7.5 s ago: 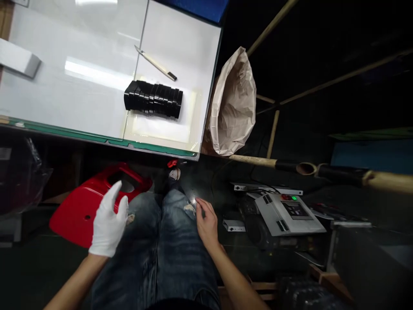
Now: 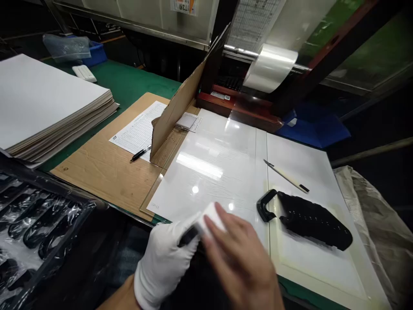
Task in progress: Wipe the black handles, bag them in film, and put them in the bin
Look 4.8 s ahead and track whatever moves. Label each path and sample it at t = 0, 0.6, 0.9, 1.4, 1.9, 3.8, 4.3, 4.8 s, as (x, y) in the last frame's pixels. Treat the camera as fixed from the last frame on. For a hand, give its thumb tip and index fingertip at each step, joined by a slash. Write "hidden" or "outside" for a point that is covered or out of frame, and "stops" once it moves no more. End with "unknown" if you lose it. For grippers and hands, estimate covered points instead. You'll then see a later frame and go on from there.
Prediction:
black L-shaped handle: (188, 235) (190, 226) (190, 227) (175, 250) hidden (191, 249) (183, 244) (179, 243)
white sponge block: (212, 221) (176, 235) (178, 232) (188, 224) hidden (210, 249) (195, 220) (193, 220)
left hand: (199, 234)/(208, 219) (182, 244)/(184, 226) (180, 246)/(186, 229) (182, 248)/(190, 224) (167, 219)/(188, 221) (189, 225)/(192, 219) (185, 216)/(199, 236) (190, 221)/(192, 245)
right hand: (205, 247)/(196, 227) (188, 249)/(180, 235) (192, 241)/(184, 228) (195, 246)/(186, 236) unknown

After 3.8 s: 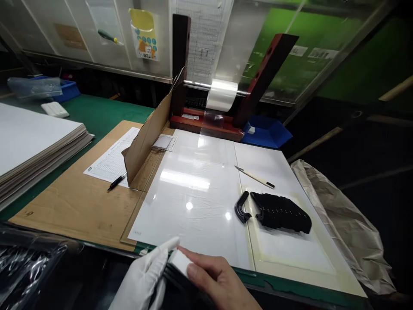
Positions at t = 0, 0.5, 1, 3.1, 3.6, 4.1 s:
black L-shaped handle: (173, 272) (166, 269) (160, 268) hidden (149, 274) (141, 259)
white sponge block: (181, 263) (182, 241) (183, 247) (154, 283) (173, 252) (163, 186)
left hand: (168, 246)/(174, 240) (166, 238)/(182, 256) (170, 242)/(175, 267) unknown
right hand: (194, 268)/(183, 253) (187, 253)/(173, 236) (189, 252)/(172, 236) (167, 281)/(152, 264) (165, 265)/(152, 249) (153, 198)/(151, 184)

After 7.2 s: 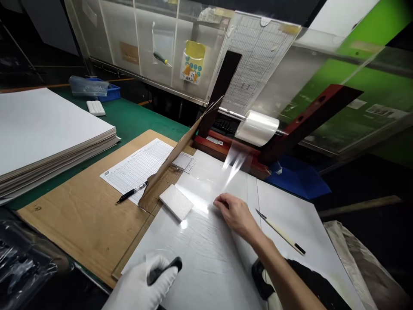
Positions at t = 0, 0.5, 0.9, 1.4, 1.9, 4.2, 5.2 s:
black L-shaped handle: (165, 270) (215, 261) (211, 248) stops
black L-shaped handle: (258, 276) (258, 276) (258, 276) (258, 276) (260, 271) outside outside
white sponge block: (176, 202) (176, 202) (176, 202) (176, 202) (176, 202) outside (197, 294)
clear plastic film strip: (232, 172) (238, 233) (240, 242) (229, 223) (232, 217) (225, 209) (225, 209)
left hand: (174, 262)/(161, 284) (232, 243)/(212, 255) (202, 295)/(218, 292) (209, 228)/(203, 239) (206, 241)/(207, 230) outside outside
right hand: (216, 201)/(216, 205) outside outside (233, 243)/(232, 234) (261, 285)/(263, 272) outside outside

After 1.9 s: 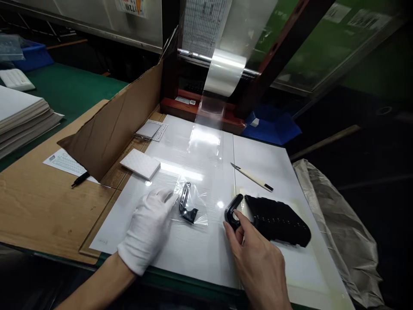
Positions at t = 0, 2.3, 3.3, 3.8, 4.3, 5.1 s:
black L-shaped handle: (231, 212) (147, 270) (139, 278) (135, 282) (141, 276) (151, 266)
white sponge block: (140, 164) outside (168, 246) (174, 244) (131, 285) (180, 250)
left hand: (176, 200)/(179, 191) (141, 292)/(155, 282) (135, 296)/(141, 265) (134, 293)/(145, 262) (105, 271)/(143, 246) (131, 268)/(150, 250)
right hand: (228, 223)/(233, 212) outside/(133, 290) (152, 284)/(138, 269) (166, 265)/(156, 246) (148, 301)/(119, 295) (171, 282)/(162, 257)

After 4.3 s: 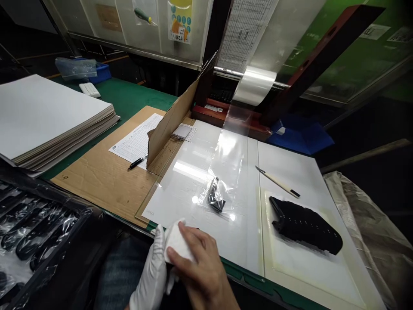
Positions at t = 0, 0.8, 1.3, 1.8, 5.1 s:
black L-shaped handle: (181, 243) (189, 237) hidden hidden (164, 264)
white sponge block: (179, 244) (213, 230) (210, 236) (206, 242) (176, 237)
left hand: (163, 228)/(181, 223) (180, 230)/(185, 228) unknown
right hand: (193, 256)/(177, 243) (208, 250)/(201, 229) unknown

